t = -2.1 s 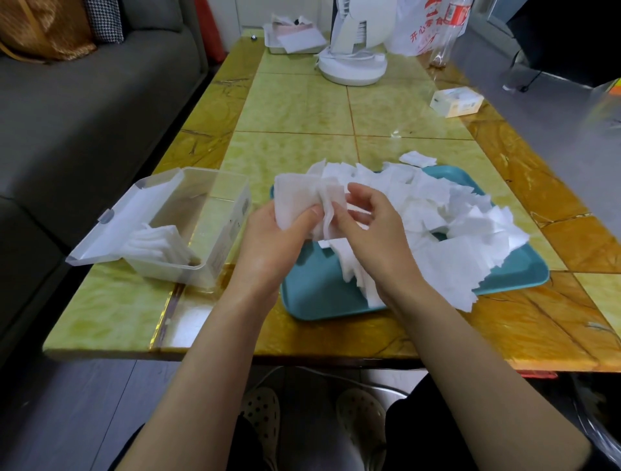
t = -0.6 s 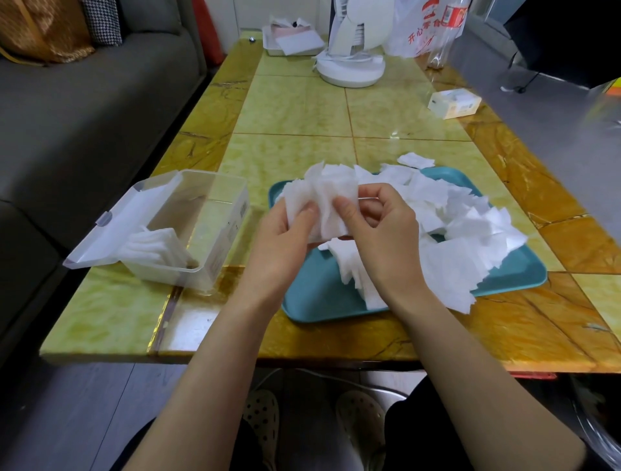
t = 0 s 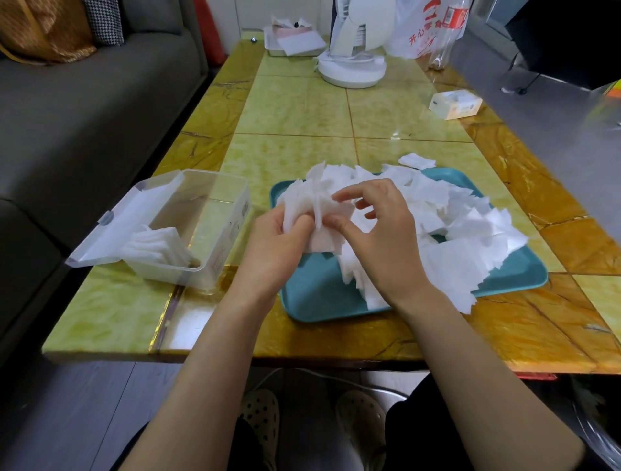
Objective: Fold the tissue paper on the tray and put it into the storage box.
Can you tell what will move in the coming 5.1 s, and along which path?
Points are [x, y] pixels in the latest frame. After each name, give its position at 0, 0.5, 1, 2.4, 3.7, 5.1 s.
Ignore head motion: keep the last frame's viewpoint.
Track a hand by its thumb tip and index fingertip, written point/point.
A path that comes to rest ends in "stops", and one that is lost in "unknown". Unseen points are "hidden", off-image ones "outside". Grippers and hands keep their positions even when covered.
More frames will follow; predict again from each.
left hand: [309, 218]/[329, 212] [308, 199]/[330, 209] [306, 191]/[337, 198] [295, 190]/[317, 184] [311, 200]/[312, 205] [304, 195]/[317, 191]
right hand: [325, 215]/[332, 198] [339, 199]/[350, 202] [331, 201]/[344, 203] [343, 192]/[344, 200] [328, 211]/[334, 204] [336, 205]/[348, 188]

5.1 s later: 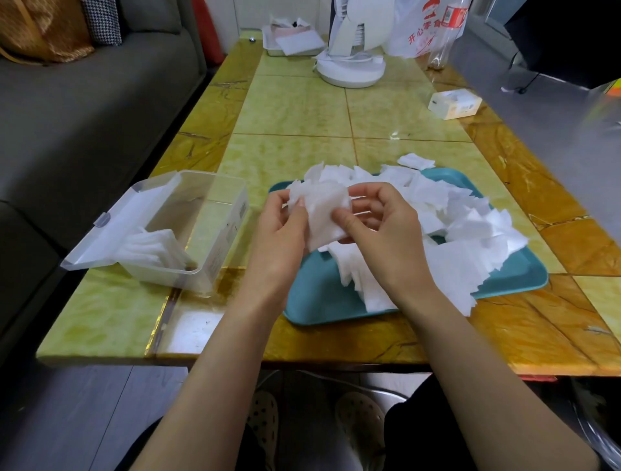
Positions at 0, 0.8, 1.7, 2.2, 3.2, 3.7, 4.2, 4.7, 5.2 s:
bunch of white tissue squares: [320, 212] [313, 211] [171, 237] [168, 239] [176, 233] [176, 233] [176, 233] [176, 233] hidden
white tissue square: hidden hidden hidden hidden [278, 218] [287, 227] [287, 227] [299, 232] [167, 237]
left hand: [301, 197]/[314, 192] [303, 205]/[305, 197] [162, 262]/[134, 228] [162, 262]/[133, 227] [293, 251]/[298, 230] [311, 250]/[313, 242] [277, 222]/[271, 216] [288, 234]/[287, 224] [145, 234]/[158, 223]
right hand: [334, 206]/[346, 190] [309, 216]/[305, 209] [180, 232]/[173, 232] [171, 241]/[159, 236] [329, 243]/[335, 221] [318, 249]/[316, 216] [295, 221]/[277, 203] [308, 224]/[299, 218] [178, 229]/[168, 195]

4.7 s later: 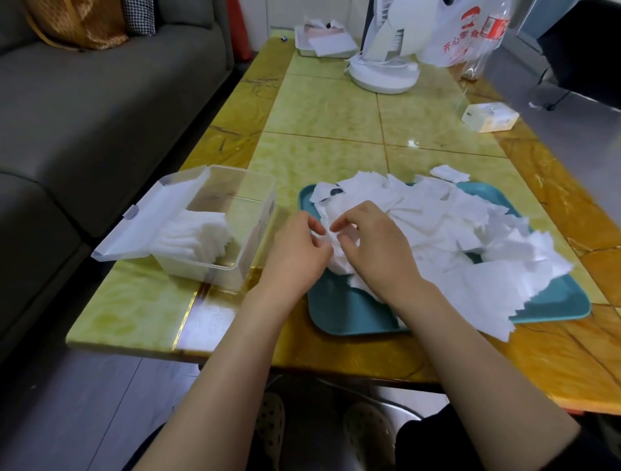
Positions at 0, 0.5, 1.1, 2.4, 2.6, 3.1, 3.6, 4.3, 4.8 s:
white tissue square: [333, 238] [202, 232] [194, 217] stops
small stack of white tissue squares: hidden hidden hidden hidden hidden [325, 252] [324, 249] [336, 206] [301, 198]
white tissue square: hidden hidden hidden hidden hidden hidden hidden [340, 253] [318, 251]
left hand: [321, 239]/[322, 229] [182, 228]/[194, 218] [179, 236]/[193, 232] [178, 230]/[190, 220] [205, 221]/[216, 207] [316, 262]/[309, 254] [312, 224]/[308, 231] [329, 213]/[323, 224] [292, 202]/[289, 207]
right hand: [342, 231]/[333, 224] [213, 225]/[205, 190] [203, 223]/[211, 222] [220, 219]/[208, 201] [284, 195]/[273, 185] [321, 273]/[323, 241] [324, 249]/[329, 234] [343, 217]/[342, 226] [313, 264]/[320, 240]

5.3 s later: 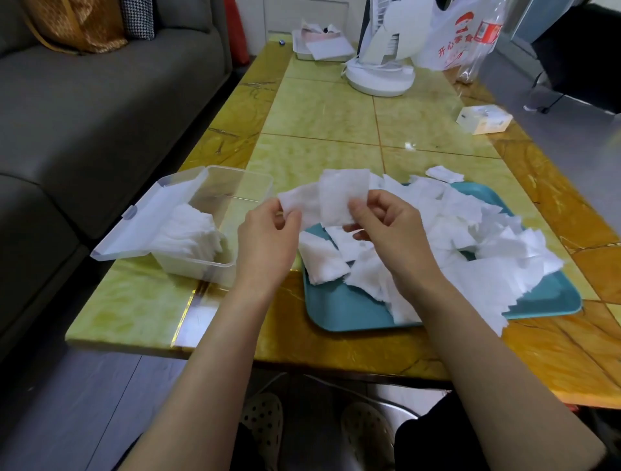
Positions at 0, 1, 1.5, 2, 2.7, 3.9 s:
small stack of white tissue squares: [300, 204] [333, 228] [339, 226] [313, 210] [294, 208] [338, 223]
white tissue square: [343, 195] [337, 228] [341, 226] [314, 210] [294, 208] hidden
thin white tissue square: hidden hidden hidden hidden [339, 236] [343, 218]
left hand: [295, 208]/[301, 209] [332, 212]/[338, 214] [332, 215]/[343, 219] [316, 203]/[313, 209] [289, 200]/[281, 206] [344, 216]/[323, 236]
right hand: [350, 198]/[344, 200] [339, 222]/[339, 202] [344, 219]/[345, 216] [334, 223]/[340, 215] [352, 222]/[352, 231] [362, 202]/[362, 199]

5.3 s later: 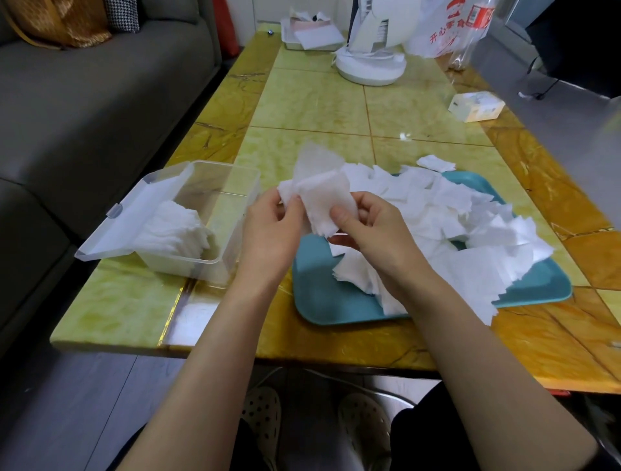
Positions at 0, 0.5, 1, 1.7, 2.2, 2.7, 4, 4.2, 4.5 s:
small stack of white tissue squares: [320, 199] [319, 193] [320, 193] [300, 214] [327, 228] [335, 239] [205, 187] [187, 207] [190, 210]
thin white tissue square: [316, 163] [320, 159] [334, 171] [373, 178] [343, 236] [338, 240] hidden hidden hidden
left hand: [299, 193]/[311, 197] [329, 191]/[327, 183] [322, 197]/[334, 195] [299, 210]/[299, 223] [338, 222]/[338, 235] [338, 201]/[350, 233] [176, 241]/[143, 215] [176, 241]/[145, 223] [177, 238]/[146, 223]
right hand: [333, 208]/[328, 204] [326, 207]/[326, 208] [324, 217]/[323, 212] [391, 165]/[386, 169] [341, 216]/[340, 217] [340, 219]/[339, 218] [205, 184]/[209, 179] [199, 210]/[201, 214] [199, 210]/[185, 200]

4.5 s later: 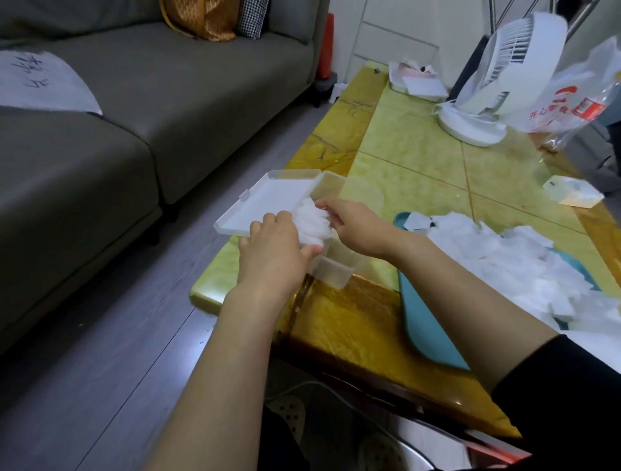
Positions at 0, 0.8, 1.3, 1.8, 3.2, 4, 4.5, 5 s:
white tissue square: hidden [455, 248] [464, 257] [466, 273] [459, 279] [451, 256] [431, 248] [429, 247]
white tissue square: hidden hidden hidden hidden hidden [468, 289] [440, 278] [427, 291]
left hand: [319, 238]/[288, 216] [430, 276]/[436, 258] [433, 291]/[426, 276] [456, 244]/[466, 255] [448, 247]/[458, 264] [451, 246]/[447, 256] [429, 234]/[426, 249] [424, 233]/[425, 249]
right hand: [330, 218]/[314, 204] [458, 271]/[465, 245] [484, 267]/[480, 267] [474, 259]/[471, 263] [475, 268]/[473, 269] [468, 268]/[473, 259] [440, 285]/[444, 276] [430, 287]/[436, 261]

